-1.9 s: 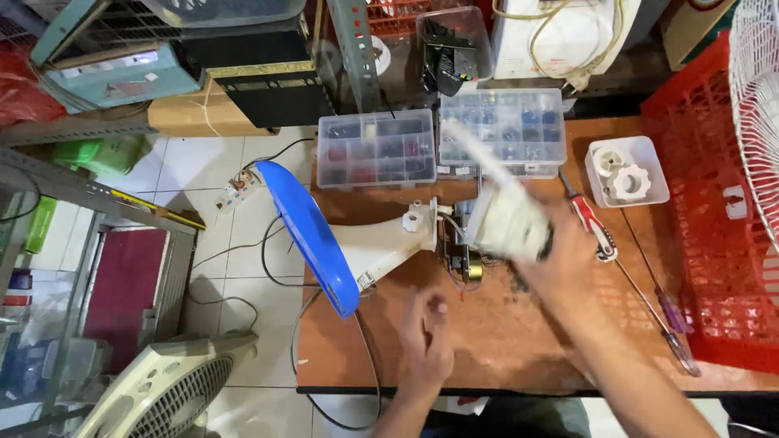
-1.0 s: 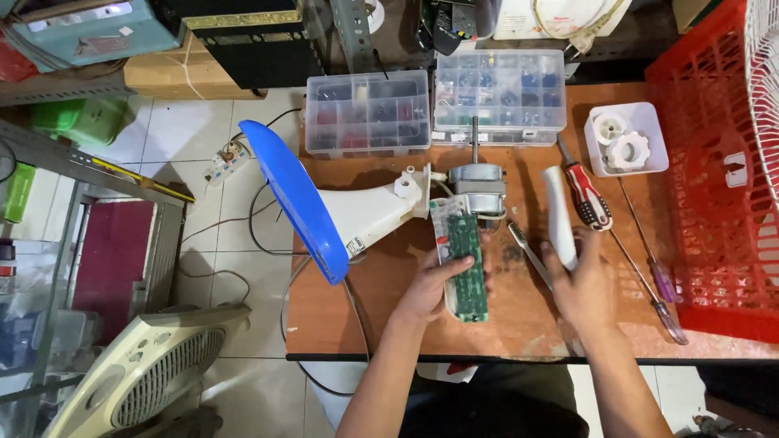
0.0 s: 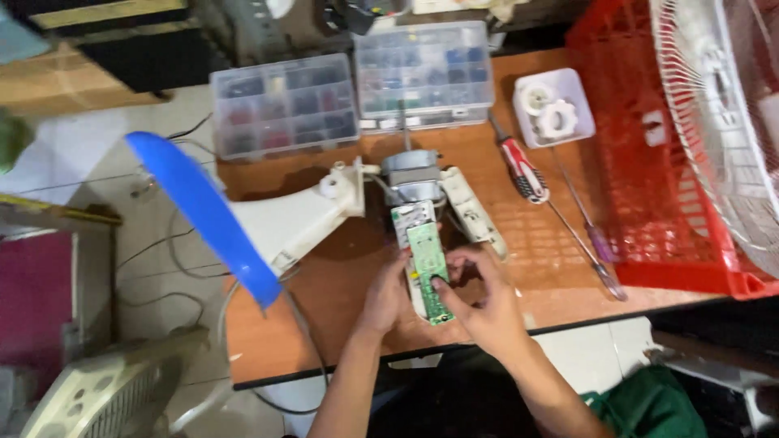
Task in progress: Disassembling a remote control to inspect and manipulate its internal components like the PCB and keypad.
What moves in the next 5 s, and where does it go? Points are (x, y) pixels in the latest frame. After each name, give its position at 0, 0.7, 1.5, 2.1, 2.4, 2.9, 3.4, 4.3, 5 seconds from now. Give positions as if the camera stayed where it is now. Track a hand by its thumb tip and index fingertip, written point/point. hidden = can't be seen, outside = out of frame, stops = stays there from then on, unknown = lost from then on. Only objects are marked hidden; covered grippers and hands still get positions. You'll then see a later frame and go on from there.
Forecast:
white remote front shell: (416, 258) (444, 217) (430, 182) (405, 183) (396, 178) (403, 164) (405, 170) (393, 177) (395, 182)
green and brown circuit board: (430, 273) (459, 231) (478, 177) (431, 161) (411, 157) (430, 138) (438, 132) (487, 129) (505, 153)
white rubber keypad with coloured buttons: (411, 226) (439, 198) (425, 170) (403, 170) (393, 155) (403, 151) (413, 146) (439, 172) (476, 193)
left hand: (414, 246)/(429, 234) (449, 220)/(455, 193) (431, 184)/(419, 147) (393, 166)/(404, 140) (394, 169)/(398, 134) (397, 173)/(394, 124) (398, 177)/(397, 131) (377, 180)/(389, 144) (371, 162)/(416, 148)
right hand: (434, 281)/(448, 257) (466, 244)/(489, 207) (459, 208)/(486, 173) (408, 191)/(446, 152) (400, 175)/(436, 140) (405, 166)/(447, 130) (410, 156)/(449, 132) (462, 153)/(486, 133) (489, 172)/(508, 155)

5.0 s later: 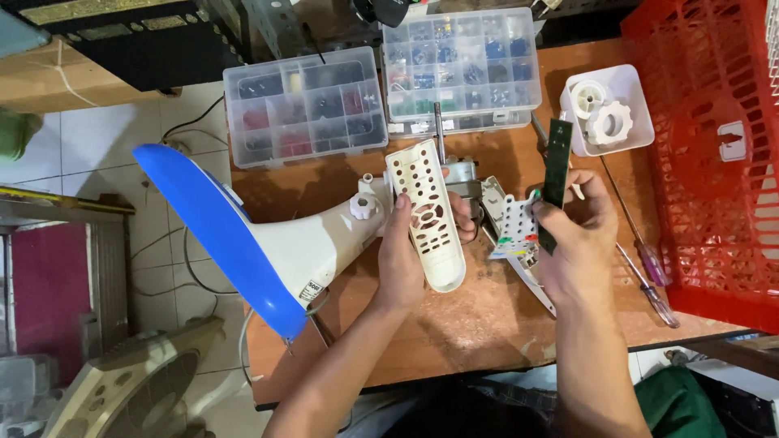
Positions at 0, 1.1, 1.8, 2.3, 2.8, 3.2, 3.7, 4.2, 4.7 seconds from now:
white remote front shell: (427, 215) (447, 226) (448, 237) (454, 236) (449, 220) (441, 202) (435, 193) (432, 190) (438, 200)
green and brown circuit board: (554, 183) (485, 168) (491, 169) (490, 198) (488, 186) (484, 197) (484, 182) (478, 185) (483, 188)
white rubber keypad with coloured buttons: (517, 226) (447, 215) (448, 225) (451, 222) (443, 207) (437, 188) (431, 179) (428, 178) (434, 185)
left hand: (402, 195)/(450, 175) (442, 208)/(438, 169) (440, 207)/(432, 183) (439, 208)/(434, 188) (434, 211)/(414, 176) (439, 211)/(425, 178) (443, 226)/(410, 178) (442, 225)/(408, 174) (438, 233)/(413, 182)
right hand: (534, 203)/(556, 184) (460, 187)/(506, 192) (463, 190)/(513, 158) (459, 215)/(502, 176) (463, 213)/(502, 170) (461, 214)/(500, 166) (462, 220)/(494, 170) (457, 221)/(487, 164) (457, 224)/(487, 171)

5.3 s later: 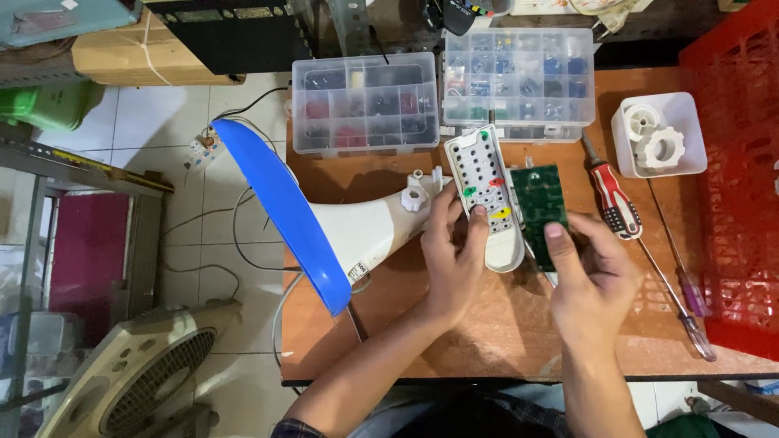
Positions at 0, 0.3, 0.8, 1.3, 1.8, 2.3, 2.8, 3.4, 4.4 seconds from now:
white remote front shell: (487, 198) (488, 199) (503, 191) (507, 193) (501, 206) (491, 209) (484, 214) (478, 211) (454, 207)
green and brown circuit board: (542, 217) (533, 217) (495, 198) (499, 203) (496, 216) (488, 209) (480, 207) (475, 204) (449, 197)
white rubber keypad with coloured buttons: (483, 185) (487, 184) (506, 167) (507, 169) (503, 181) hidden hidden hidden hidden
left hand: (482, 210)/(469, 181) (488, 212)/(469, 181) (481, 213)/(483, 184) (485, 215)/(483, 196) (478, 206)/(484, 187) (474, 205)/(469, 193) (473, 198)/(471, 194) (458, 198)/(457, 173) (437, 192)/(444, 179)
right hand: (550, 232)/(561, 214) (524, 228)/(542, 211) (495, 235)/(493, 207) (495, 232)/(521, 201) (488, 257)/(515, 217) (478, 235)/(513, 206) (487, 221)/(517, 214) (491, 212)/(505, 202) (478, 244)/(492, 213)

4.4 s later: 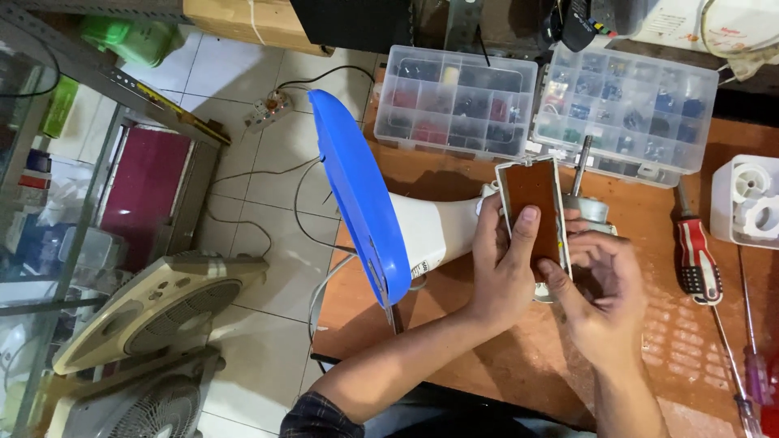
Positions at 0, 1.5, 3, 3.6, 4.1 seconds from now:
white remote front shell: (536, 227) (533, 212) (532, 219) (537, 216) (525, 221)
white remote back cover: (607, 231) (607, 231) (692, 279) (577, 226) (559, 216)
left hand: (530, 210)/(535, 197) (532, 208)/(536, 186) (531, 214)/(536, 184) (536, 215)/(540, 185) (534, 232)/(533, 191)
right hand: (547, 270)/(572, 242) (554, 288)/(571, 246) (690, 271)/(701, 244) (552, 248)/(608, 189) (530, 240)/(585, 197)

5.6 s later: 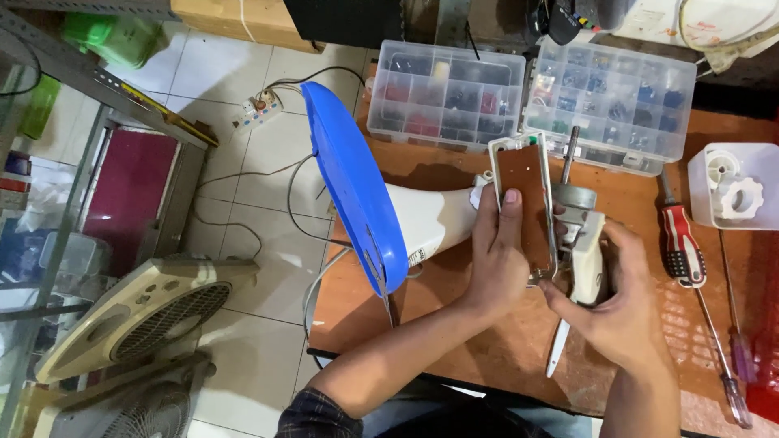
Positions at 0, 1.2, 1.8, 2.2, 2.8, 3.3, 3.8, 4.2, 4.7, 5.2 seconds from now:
white remote front shell: (525, 209) (539, 199) (539, 201) (539, 200) (537, 193) (545, 201) (546, 220) (550, 215) (551, 207) (545, 208)
white remote back cover: (587, 258) (556, 276) (546, 275) (543, 278) (571, 207) (587, 223) (606, 274) (604, 269) (612, 266) (580, 202)
green and brown circuit board: (525, 204) (538, 196) (538, 194) (538, 194) (540, 184) (550, 191) (545, 211) (550, 206) (549, 198) (540, 180)
left hand: (509, 190)/(525, 174) (527, 219)/(509, 184) (524, 205)/(506, 186) (532, 200)/(546, 185) (541, 211)/(553, 199) (548, 214)/(560, 196) (539, 204)/(511, 187) (523, 218)/(549, 206) (521, 214)/(522, 192) (542, 233)/(542, 180)
right hand: (550, 294)/(596, 223) (535, 293)/(559, 245) (555, 283)/(554, 247) (551, 289)/(553, 248) (542, 215)/(595, 170) (554, 212)/(632, 158) (565, 298)/(614, 214) (562, 285)/(618, 213) (572, 276)/(629, 204) (557, 219)/(600, 169)

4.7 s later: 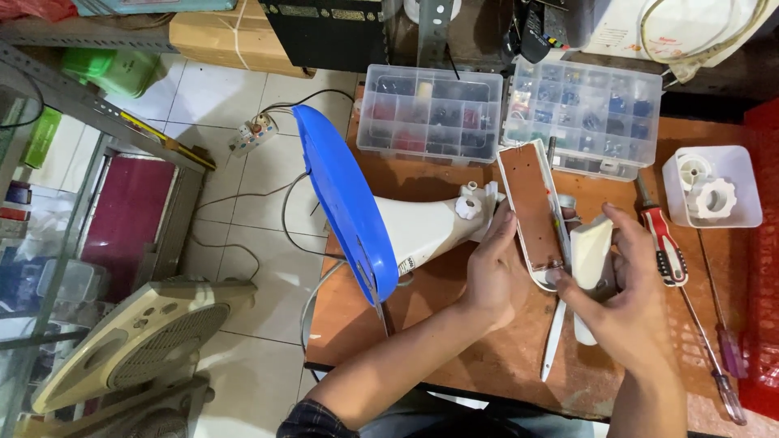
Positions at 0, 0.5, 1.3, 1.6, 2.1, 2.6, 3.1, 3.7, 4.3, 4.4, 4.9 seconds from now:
white remote front shell: (534, 215) (527, 216) (538, 229) (541, 225) (569, 237) (569, 239) (578, 245) (557, 230) (545, 215) stops
white remote back cover: (592, 268) (556, 208) (559, 214) (556, 213) (591, 237) (593, 243) (590, 237) (572, 222) (571, 205) (571, 206) (562, 208)
green and brown circuit board: (532, 207) (521, 190) (535, 210) hidden hidden hidden hidden hidden (547, 203) (546, 205) (546, 213)
left hand: (506, 223)/(507, 202) (525, 239)/(524, 189) (532, 232)/(525, 191) (541, 240)/(532, 193) (580, 285)/(561, 226) (582, 288)/(561, 231) (587, 277)/(562, 216) (562, 243)/(532, 195) (546, 224)/(524, 188) stops
right hand: (556, 280)/(603, 208) (536, 225)/(571, 177) (544, 220)/(561, 165) (544, 225)/(560, 170) (588, 268)/(606, 223) (580, 278)/(601, 232) (581, 246)/(589, 200) (607, 266)/(587, 200) (602, 257)/(591, 202) (604, 260)/(590, 203) (596, 267)/(584, 209)

